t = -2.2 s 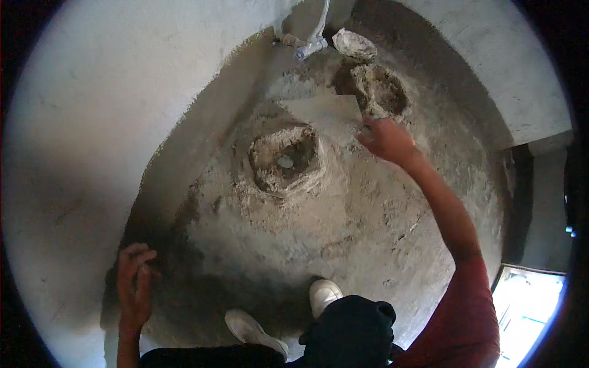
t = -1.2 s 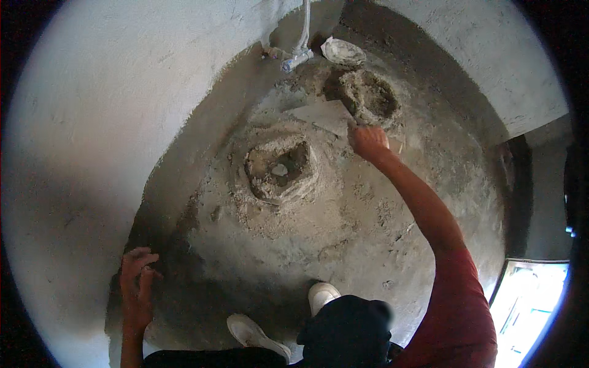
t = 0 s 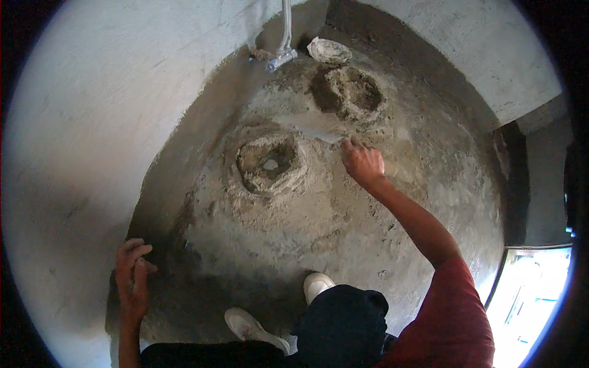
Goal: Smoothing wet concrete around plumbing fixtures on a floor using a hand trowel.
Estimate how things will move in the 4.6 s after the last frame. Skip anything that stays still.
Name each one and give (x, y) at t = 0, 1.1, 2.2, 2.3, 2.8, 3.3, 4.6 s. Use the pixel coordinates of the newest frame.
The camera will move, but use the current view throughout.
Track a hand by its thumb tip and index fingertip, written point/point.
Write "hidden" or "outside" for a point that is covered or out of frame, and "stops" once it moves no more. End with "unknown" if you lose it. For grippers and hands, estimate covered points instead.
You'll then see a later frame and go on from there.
pointed metal trowel with wooden handle: (322, 132) (331, 180) (312, 208) (305, 206) (322, 200) (325, 184) (259, 209)
left hand: (140, 260)/(147, 249) (136, 257)/(146, 246) (133, 260)/(142, 247) (130, 263)/(139, 250) (128, 269)/(136, 257) (126, 276)/(133, 264) (96, 318)/(101, 297)
right hand: (345, 156)/(343, 142) (338, 211)/(350, 200) (338, 213)/(338, 202) (330, 205)/(331, 195) (347, 189)/(349, 183) (349, 170)/(352, 165) (285, 227)/(287, 230)

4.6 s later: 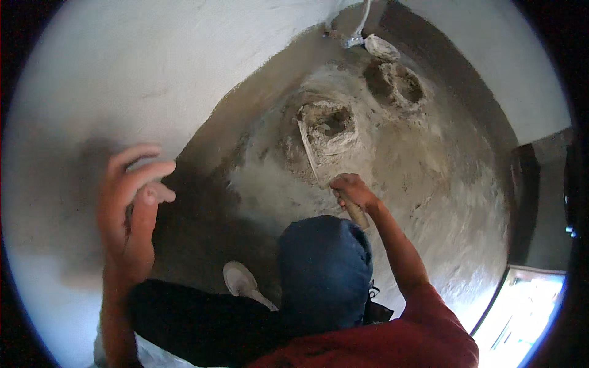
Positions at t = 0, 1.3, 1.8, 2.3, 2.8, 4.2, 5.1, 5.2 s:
pointed metal trowel with wooden handle: (312, 162) (295, 137) (285, 159) (287, 138) (317, 163) (312, 178) (285, 131) (287, 125)
left hand: (153, 188)/(172, 166) (140, 205)/(159, 189) (142, 200)/(162, 186) (139, 206)/(160, 192) (149, 196)/(168, 183) (184, 163)/(204, 151) (146, 191)/(166, 177) (146, 191)/(166, 178)
right hand: (333, 182)/(332, 187) (304, 152)/(304, 160) (297, 179)/(303, 185) (292, 160)/(299, 165) (341, 180)/(344, 187) (331, 196)/(336, 193) (290, 148)/(294, 159) (290, 144)/(292, 154)

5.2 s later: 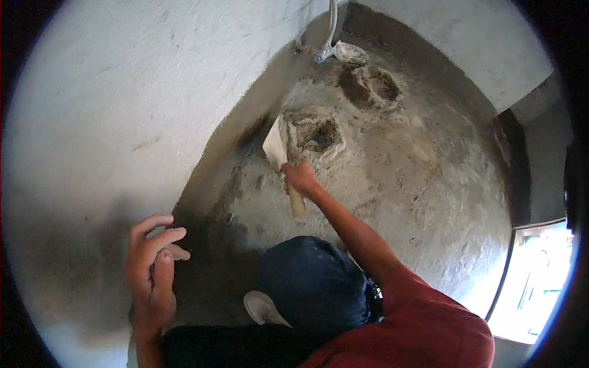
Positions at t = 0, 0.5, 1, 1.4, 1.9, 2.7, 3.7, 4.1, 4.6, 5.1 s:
pointed metal trowel with wooden handle: (276, 149) (279, 133) (258, 148) (264, 137) (282, 113) (319, 104) (329, 107) (341, 106) (356, 124) (353, 139)
left hand: (162, 250)/(178, 232) (165, 250)/(181, 233) (169, 246)/(182, 233) (172, 245)/(185, 232) (171, 246)/(183, 234) (185, 220)/(201, 207) (202, 234)/(191, 231) (219, 229)/(211, 226) (251, 194)/(247, 185) (243, 196)/(247, 185)
right hand: (283, 167)/(287, 176) (281, 150)/(278, 158) (257, 165)/(257, 175) (257, 152)/(262, 161) (272, 126)/(269, 132) (337, 117)/(340, 119) (356, 114)/(351, 103) (360, 125)/(360, 121) (369, 143)/(374, 138) (364, 161)/(368, 155)

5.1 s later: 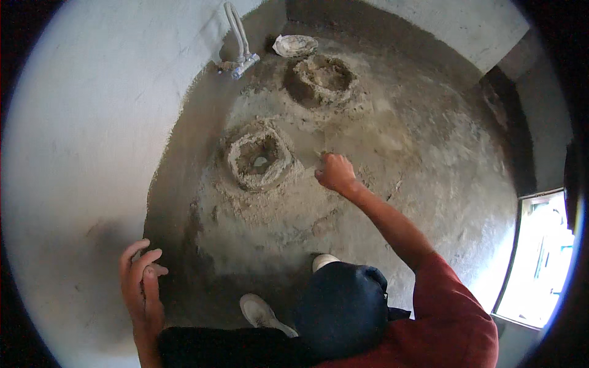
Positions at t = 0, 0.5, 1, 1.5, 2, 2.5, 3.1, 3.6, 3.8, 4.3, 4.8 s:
pointed metal trowel with wooden handle: (304, 147) (311, 136) (304, 152) (307, 173) (298, 191) (277, 192) (276, 194) (265, 183) (258, 179) (255, 167) (265, 159)
right hand: (319, 169)/(324, 160) (327, 164)/(333, 152) (328, 172)/(336, 171) (325, 196)/(332, 198) (318, 212)/(326, 216) (297, 216)/(307, 212) (302, 220)/(309, 209) (286, 206)/(295, 196) (279, 203)/(289, 194) (270, 184)/(282, 178) (277, 173)/(290, 176)

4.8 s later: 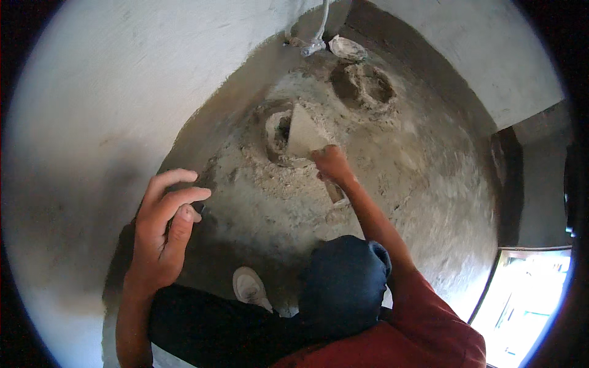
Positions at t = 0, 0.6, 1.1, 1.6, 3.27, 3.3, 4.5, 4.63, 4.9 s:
pointed metal trowel with wooden handle: (306, 137) (320, 136) (342, 108) (300, 97) (274, 123) (275, 129) (288, 180) (286, 193) (294, 186)
left hand: (186, 205)/(203, 194) (184, 205)/(203, 192) (188, 188)/(197, 185) (186, 179)/(197, 177) (170, 197)/(186, 186) (168, 199)/(183, 187) (170, 207)/(186, 196) stops
right hand: (314, 153)/(322, 160) (334, 152)/(338, 155) (357, 123)/(362, 116) (329, 107)/(323, 95) (310, 125)/(303, 114) (311, 138)/(307, 126) (317, 190)/(318, 201) (311, 201)/(316, 208) (317, 189)/(322, 196)

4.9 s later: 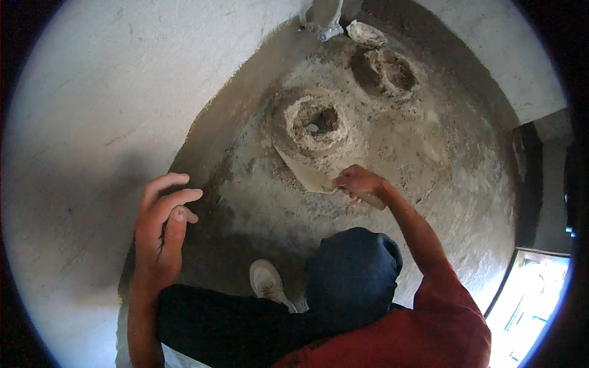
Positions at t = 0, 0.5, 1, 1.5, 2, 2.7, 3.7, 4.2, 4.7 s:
pointed metal trowel with wooden handle: (311, 178) (336, 185) (352, 165) (366, 188) (355, 163) (352, 163) (354, 123) (361, 109) (316, 92)
left hand: (178, 208)/(194, 192) (180, 206)/(198, 191) (188, 198)/(202, 187) (190, 192)/(206, 183) (175, 203)/(189, 192) (172, 206)/(187, 194) (224, 155)/(230, 153) (210, 162)/(218, 159) (210, 166)/(217, 166)
right hand: (335, 181)/(340, 188) (362, 181)/(368, 184) (376, 160)/(381, 162) (381, 220)/(380, 218) (340, 190)/(344, 191) (329, 194)/(339, 193) (350, 155)/(356, 143) (377, 133)/(376, 122) (356, 112)/(345, 101)

